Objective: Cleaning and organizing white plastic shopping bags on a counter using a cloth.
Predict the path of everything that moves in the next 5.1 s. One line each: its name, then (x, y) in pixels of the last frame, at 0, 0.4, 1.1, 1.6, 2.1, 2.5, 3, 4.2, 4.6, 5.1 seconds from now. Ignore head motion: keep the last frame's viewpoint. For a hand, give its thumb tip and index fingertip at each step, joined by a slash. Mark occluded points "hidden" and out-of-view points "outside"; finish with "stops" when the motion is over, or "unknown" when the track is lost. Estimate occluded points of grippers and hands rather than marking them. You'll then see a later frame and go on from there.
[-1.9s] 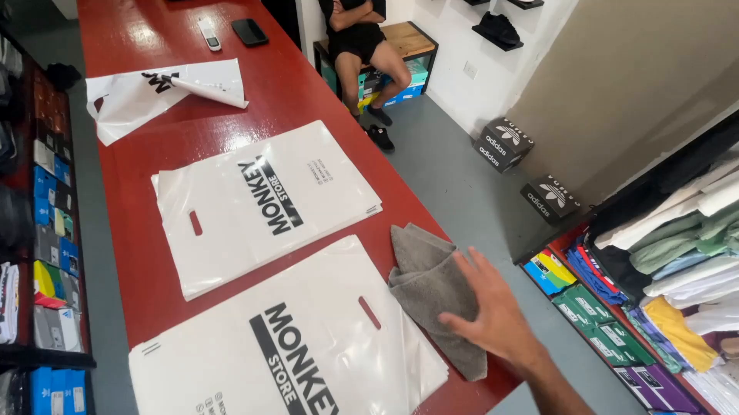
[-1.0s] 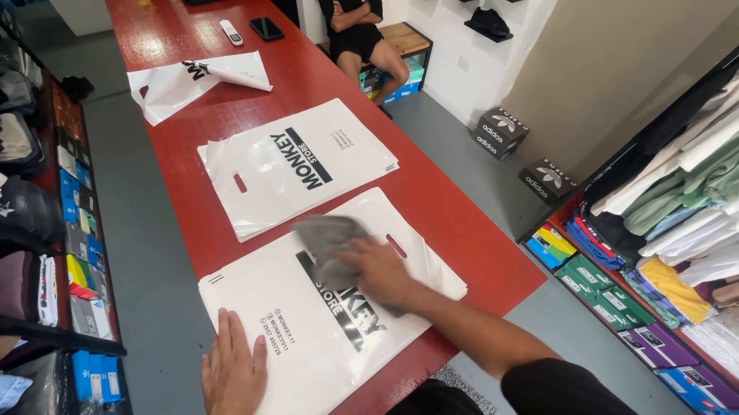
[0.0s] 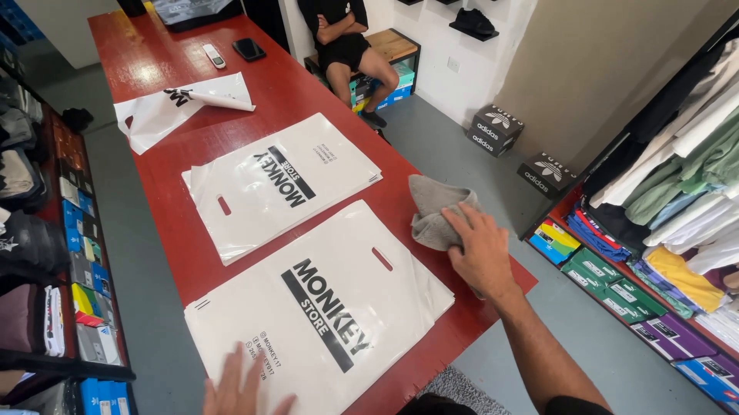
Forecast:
white Monkey Store plastic bag: (320, 309) (320, 309) (320, 309) (328, 312) (344, 297) (363, 292) (360, 300) (382, 323) (361, 295) (340, 217)
left hand: (288, 389)/(260, 351) outside/(319, 392) outside/(325, 398) (303, 366)/(299, 366) (346, 343)/(349, 350) (357, 333)/(348, 306) (333, 342)/(280, 311) (283, 342)/(282, 339) (248, 317)/(261, 313) (239, 233)/(231, 216)
right hand: (454, 251)/(446, 215) (439, 266)/(438, 228) (438, 266)/(438, 227) (436, 265)/(437, 226) (421, 368)/(399, 303) (414, 323)/(398, 325) (467, 311)/(463, 296) (455, 268)/(449, 259) (448, 261)/(438, 248) (401, 172)/(396, 159)

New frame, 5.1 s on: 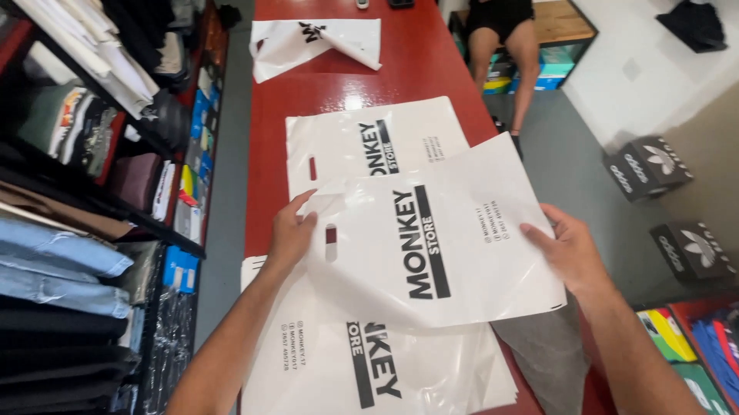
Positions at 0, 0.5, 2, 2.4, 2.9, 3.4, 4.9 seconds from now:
gray cloth: (545, 352) (545, 352) (545, 352) (545, 352) (545, 352) (453, 293) (527, 302)
white Monkey Store plastic bag: (421, 242) (386, 163) stops
left hand: (313, 216)/(313, 193) (303, 152)/(293, 133) (318, 153)/(301, 135) (295, 157)/(285, 143) (278, 217)/(267, 199) (256, 350)/(244, 318) (286, 372)/(274, 332)
right hand: (518, 227)/(520, 206) (461, 162)/(466, 150) (477, 171)/(475, 169) (479, 172)/(476, 171) (535, 238)/(539, 197) (479, 297)/(465, 252) (514, 332)/(514, 291)

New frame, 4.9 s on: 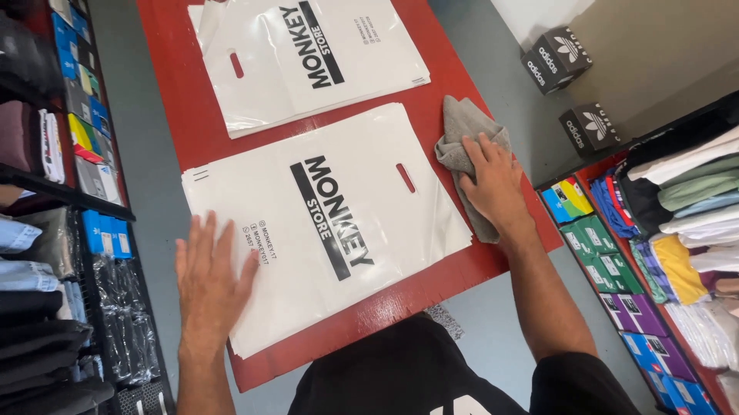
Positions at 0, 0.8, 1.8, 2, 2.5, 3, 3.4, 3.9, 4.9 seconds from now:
white Monkey Store plastic bag: (327, 219) (320, 217) (324, 211) (322, 214) (359, 222) (442, 255) (443, 245) (457, 227) (400, 208)
left hand: (257, 261)/(234, 228) (294, 330)/(273, 292) (253, 278)/(250, 273) (235, 267)/(229, 265) (387, 298)/(384, 267) (329, 257)/(274, 195) (314, 266)/(323, 272) (345, 241)/(348, 244) unknown
right hand: (462, 182)/(459, 145) (460, 213)/(460, 212) (472, 213)/(469, 202) (468, 212)/(469, 198) (410, 287)/(407, 239) (526, 218)/(513, 203) (526, 168)/(502, 156) (503, 161)/(488, 150) (484, 202)/(478, 165)

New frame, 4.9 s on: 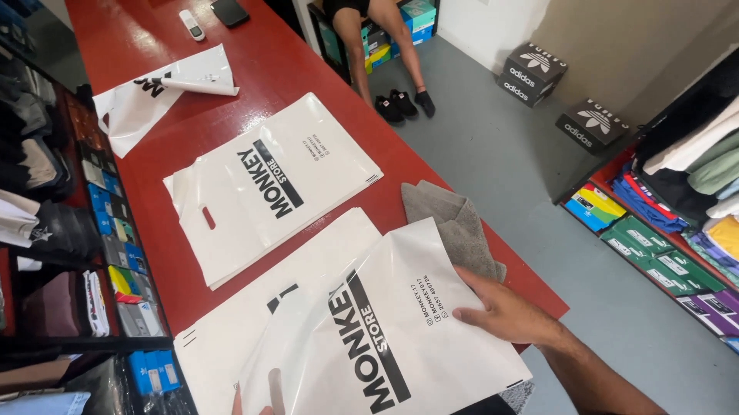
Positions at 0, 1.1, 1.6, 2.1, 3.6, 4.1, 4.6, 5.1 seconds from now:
gray cloth: (454, 226) (454, 226) (454, 226) (454, 226) (259, 301) (392, 245) (360, 325) (435, 227)
white Monkey Store plastic bag: (369, 340) (263, 172) (271, 178) (269, 181) (276, 183) stops
right hand: (455, 310)/(442, 265) (327, 140)/(328, 124) (333, 146)/(332, 125) (345, 149)/(348, 135) (295, 320)/(242, 307) (385, 263)/(369, 237) (384, 368)/(350, 344) (433, 274)/(426, 229)

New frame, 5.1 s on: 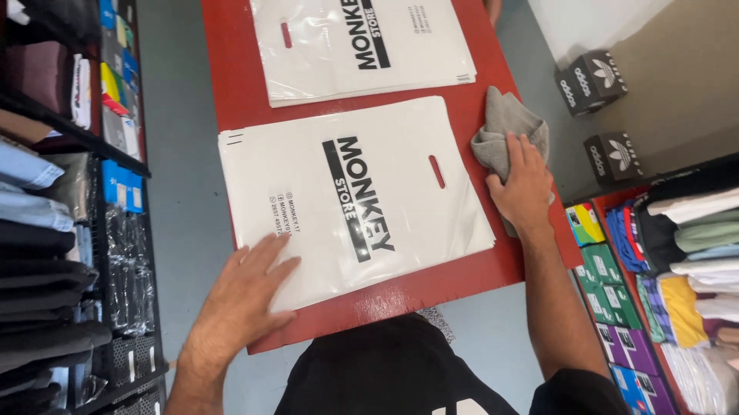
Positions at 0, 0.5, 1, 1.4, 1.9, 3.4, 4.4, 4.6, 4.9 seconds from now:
white Monkey Store plastic bag: (356, 196) (356, 196) (356, 191) (343, 175) (393, 207) (390, 248) (362, 20) (359, 23) (363, 27)
left hand: (294, 310)/(296, 257) (273, 311)/(279, 294) (266, 256)/(268, 252) (251, 221)/(247, 221) (450, 295)/(464, 278) (287, 229)/(276, 219) outside (268, 2)/outside (272, 15)/(254, 0)
right hand: (492, 177)/(508, 134) (496, 181)/(511, 140) (497, 180)/(510, 141) (497, 182)/(511, 142) (438, 294)/(468, 239) (507, 227)/(498, 213) (459, 12)/outside (452, 22)/(457, 13) (455, 27)/(461, 12)

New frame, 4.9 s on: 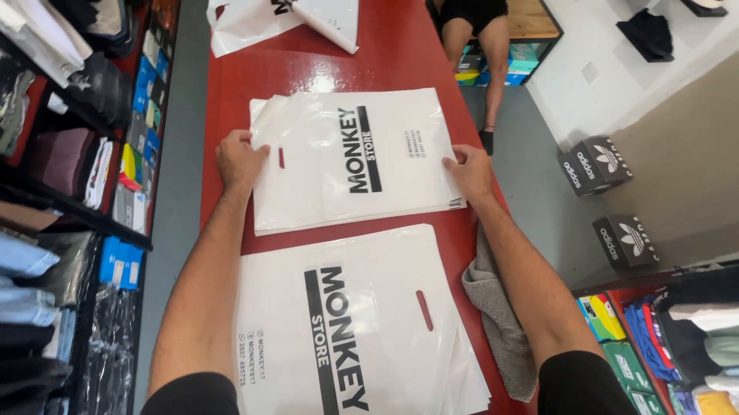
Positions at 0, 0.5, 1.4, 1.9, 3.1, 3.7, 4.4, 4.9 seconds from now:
gray cloth: (498, 311) (498, 311) (517, 316) (228, 336) (556, 367) (567, 393) stops
white Monkey Store plastic bag: (337, 332) (337, 332) (337, 332) (337, 332) (337, 332) (353, 405) outside outside
left hand: (266, 150)/(250, 137) (276, 155)/(253, 134) (191, 359)/(164, 336) (226, 358)/(221, 327) (240, 330)/(219, 296) (247, 317)/(236, 284) (211, 327)/(199, 315) outside/(242, 413)
right hand: (445, 161)/(450, 147) (454, 166)/(453, 156) (505, 326)/(511, 284) (231, 352)/(221, 316) (522, 342)/(536, 302) (499, 342)/(517, 298) (512, 356)/(539, 325) outside

